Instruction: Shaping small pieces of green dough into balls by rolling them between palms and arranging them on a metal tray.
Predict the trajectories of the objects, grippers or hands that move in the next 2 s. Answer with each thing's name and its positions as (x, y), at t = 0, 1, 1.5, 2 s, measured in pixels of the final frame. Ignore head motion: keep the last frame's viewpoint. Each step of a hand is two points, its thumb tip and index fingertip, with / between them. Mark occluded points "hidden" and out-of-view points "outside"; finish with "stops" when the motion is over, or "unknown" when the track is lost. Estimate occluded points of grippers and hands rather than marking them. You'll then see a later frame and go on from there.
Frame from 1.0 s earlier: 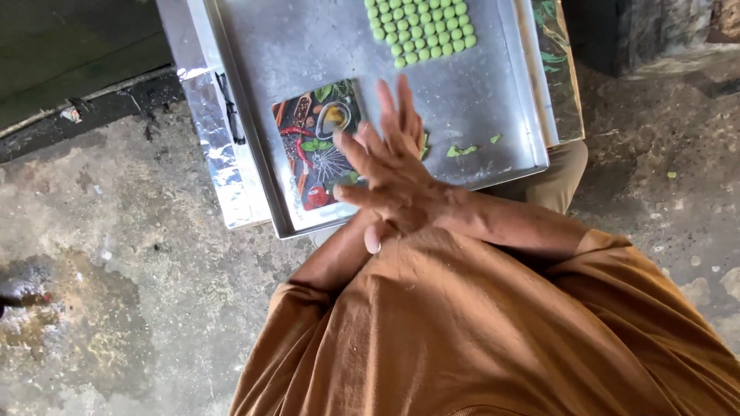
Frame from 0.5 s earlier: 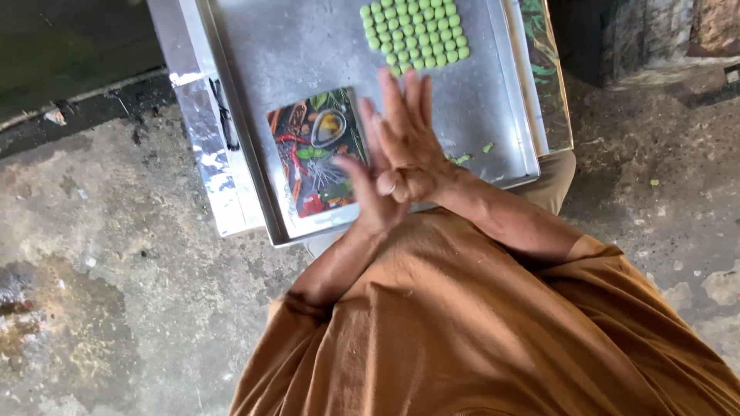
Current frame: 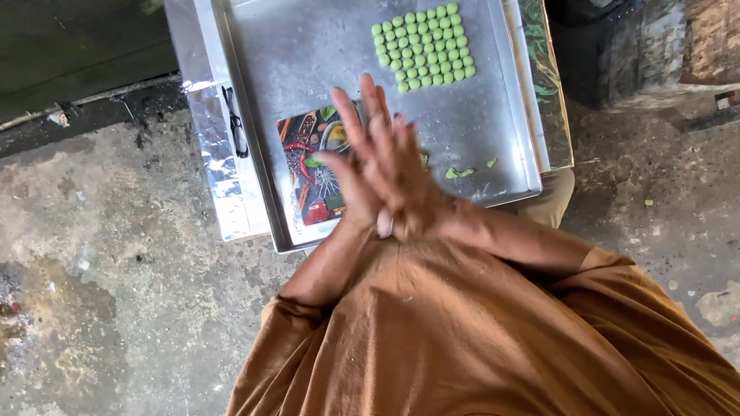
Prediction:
left hand: (304, 150)/(338, 87) (365, 154)/(399, 96) (344, 160)/(369, 95) (369, 130)/(373, 88)
right hand: (370, 228)/(334, 144) (406, 185)/(411, 86) (385, 209)/(374, 118) (370, 166)/(394, 90)

